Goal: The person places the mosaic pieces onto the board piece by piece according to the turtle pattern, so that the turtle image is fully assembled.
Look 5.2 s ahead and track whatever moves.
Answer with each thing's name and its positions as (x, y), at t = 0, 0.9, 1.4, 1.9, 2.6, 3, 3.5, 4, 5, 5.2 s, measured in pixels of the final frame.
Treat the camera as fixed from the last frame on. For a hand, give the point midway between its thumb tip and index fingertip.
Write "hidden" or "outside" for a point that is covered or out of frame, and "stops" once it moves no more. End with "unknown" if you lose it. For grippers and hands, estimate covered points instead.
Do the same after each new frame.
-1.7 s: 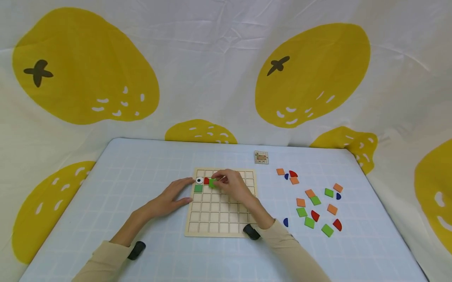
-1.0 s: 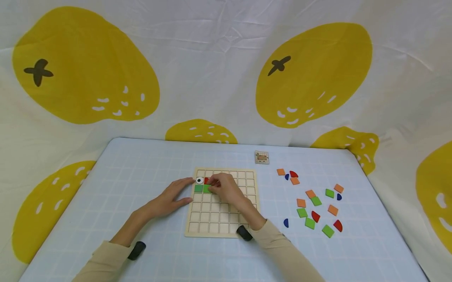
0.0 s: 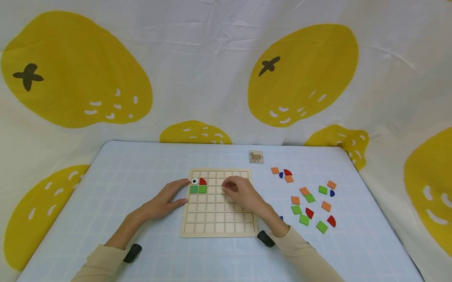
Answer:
green square tile: (297, 210) hidden hidden hidden (296, 209) (294, 209) (281, 202) (269, 196) (239, 188) (232, 187)
right hand: (221, 190) (257, 194) (276, 196) (291, 204) (291, 212) (288, 212) (279, 203) (268, 195) (239, 187) (232, 187)

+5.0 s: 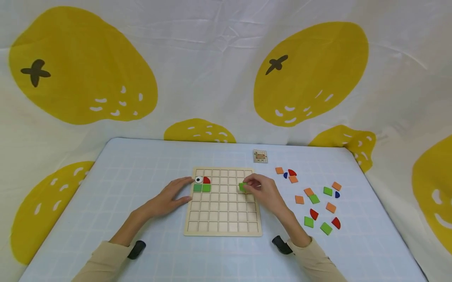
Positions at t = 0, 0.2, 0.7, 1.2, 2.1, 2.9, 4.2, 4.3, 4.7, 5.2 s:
green square tile: (243, 187) (235, 186) (223, 188) (211, 191) (205, 197) stops
right hand: (242, 187) (236, 186) (223, 187) (211, 190) (205, 197) (221, 196) (280, 198) (285, 199) (299, 205) (309, 216)

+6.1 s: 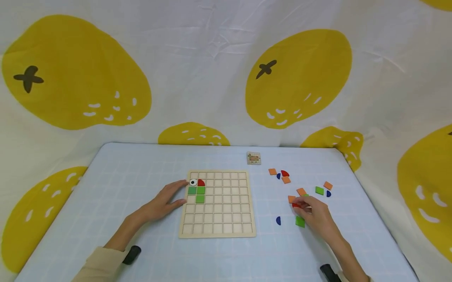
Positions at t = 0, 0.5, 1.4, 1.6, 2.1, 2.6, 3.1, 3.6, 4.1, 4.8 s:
red quarter-circle tile: (296, 205) (275, 196) (248, 194) (240, 194) (224, 197) (211, 203) (202, 208) stops
right hand: (294, 208) (274, 198) (246, 196) (238, 197) (222, 199) (208, 205) (199, 208) (197, 209) (197, 208) (202, 205)

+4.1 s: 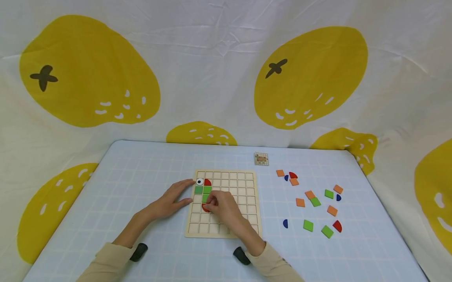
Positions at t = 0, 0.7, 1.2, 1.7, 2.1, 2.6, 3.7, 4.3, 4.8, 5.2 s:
orange square tile: (300, 202) (300, 202) (300, 202) (300, 202) (300, 202) hidden (302, 202) (294, 200) (275, 193) (263, 190)
right hand: (203, 208) (208, 205) (225, 199) (248, 195) (266, 193) (288, 195) (297, 207) (291, 201) (274, 193) (260, 190)

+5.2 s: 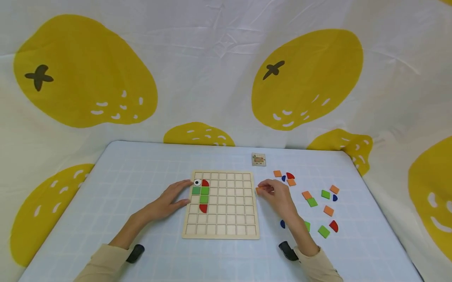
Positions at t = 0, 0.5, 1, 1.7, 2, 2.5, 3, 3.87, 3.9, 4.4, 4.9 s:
orange square tile: (260, 190) (241, 190) (226, 193) (213, 200) stops
right hand: (258, 191) (239, 190) (223, 194) (212, 199) (212, 200) (218, 196) (236, 189) (265, 177) (266, 177) (275, 175) (277, 176)

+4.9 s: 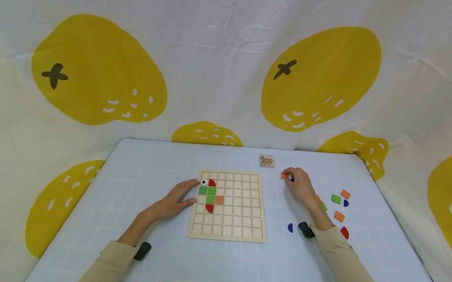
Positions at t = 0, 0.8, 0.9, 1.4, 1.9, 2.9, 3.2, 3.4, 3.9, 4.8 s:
orange square tile: (285, 175) (283, 179) (282, 179) (276, 186) (269, 190) (234, 199) (225, 203) (221, 206) (219, 209) (218, 209)
right hand: (286, 178) (283, 179) (282, 179) (277, 185) (268, 190) (234, 200) (225, 204) (222, 206) (220, 210) (222, 211)

